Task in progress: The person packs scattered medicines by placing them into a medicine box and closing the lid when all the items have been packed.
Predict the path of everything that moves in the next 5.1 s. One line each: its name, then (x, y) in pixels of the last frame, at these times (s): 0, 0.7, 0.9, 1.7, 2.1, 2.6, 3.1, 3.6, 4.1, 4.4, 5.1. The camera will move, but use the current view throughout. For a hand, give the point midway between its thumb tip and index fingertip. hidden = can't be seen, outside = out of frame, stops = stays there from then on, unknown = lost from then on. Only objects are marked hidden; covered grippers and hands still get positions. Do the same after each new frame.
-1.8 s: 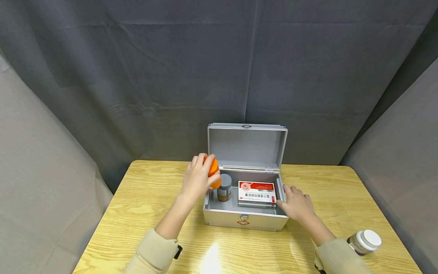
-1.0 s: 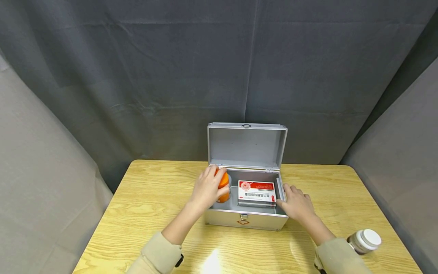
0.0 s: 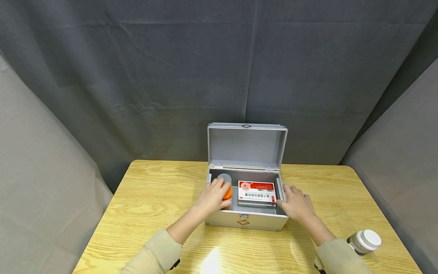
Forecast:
left hand: (236, 191) (236, 196) (236, 197) (235, 199) (237, 198) (234, 180) (216, 173) (215, 180) stops

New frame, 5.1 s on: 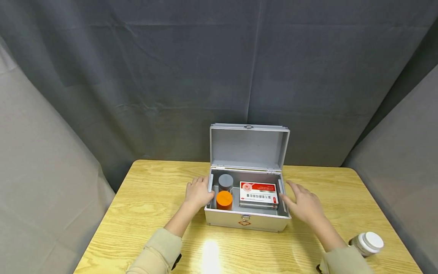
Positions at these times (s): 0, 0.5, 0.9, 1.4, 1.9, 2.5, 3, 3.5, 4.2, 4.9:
dark bottle with white cap: (367, 244) (367, 244) (367, 244) (367, 244) (367, 244) (360, 244) (360, 244) (359, 244) (351, 229) (333, 210)
right hand: (289, 186) (303, 189) (326, 197) (351, 211) (362, 224) (367, 235) (367, 235) (366, 235) (361, 219) (345, 201)

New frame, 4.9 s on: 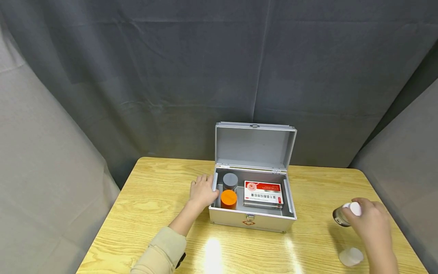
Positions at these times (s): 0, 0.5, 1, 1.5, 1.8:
dark bottle with white cap: (346, 214) (328, 201) (309, 190) (289, 187) (276, 190)
right hand: (352, 203) (334, 192) (315, 182) (294, 180) (282, 183)

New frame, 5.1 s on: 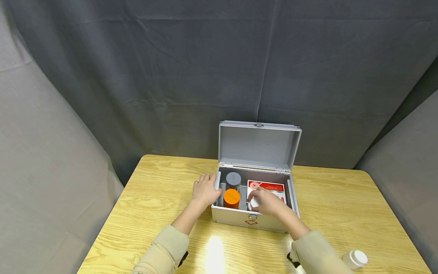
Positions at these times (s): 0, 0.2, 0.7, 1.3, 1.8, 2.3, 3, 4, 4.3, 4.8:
right hand: (256, 204) (256, 203) (259, 191) (282, 190) (313, 195) (341, 206) (363, 228) (359, 249) stops

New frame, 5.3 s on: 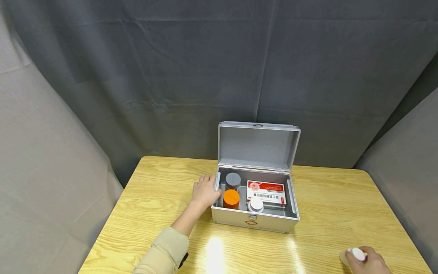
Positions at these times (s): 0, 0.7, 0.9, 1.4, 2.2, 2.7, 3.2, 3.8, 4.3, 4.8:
small white bottle: (352, 256) (348, 243) (344, 235) (332, 215) (314, 195) (296, 191) (283, 196) (276, 200) (273, 202) (270, 203)
right hand: (356, 249) (351, 234) (348, 227) (336, 210) (318, 192) (300, 187) (287, 192) (278, 196) (275, 198) (273, 200)

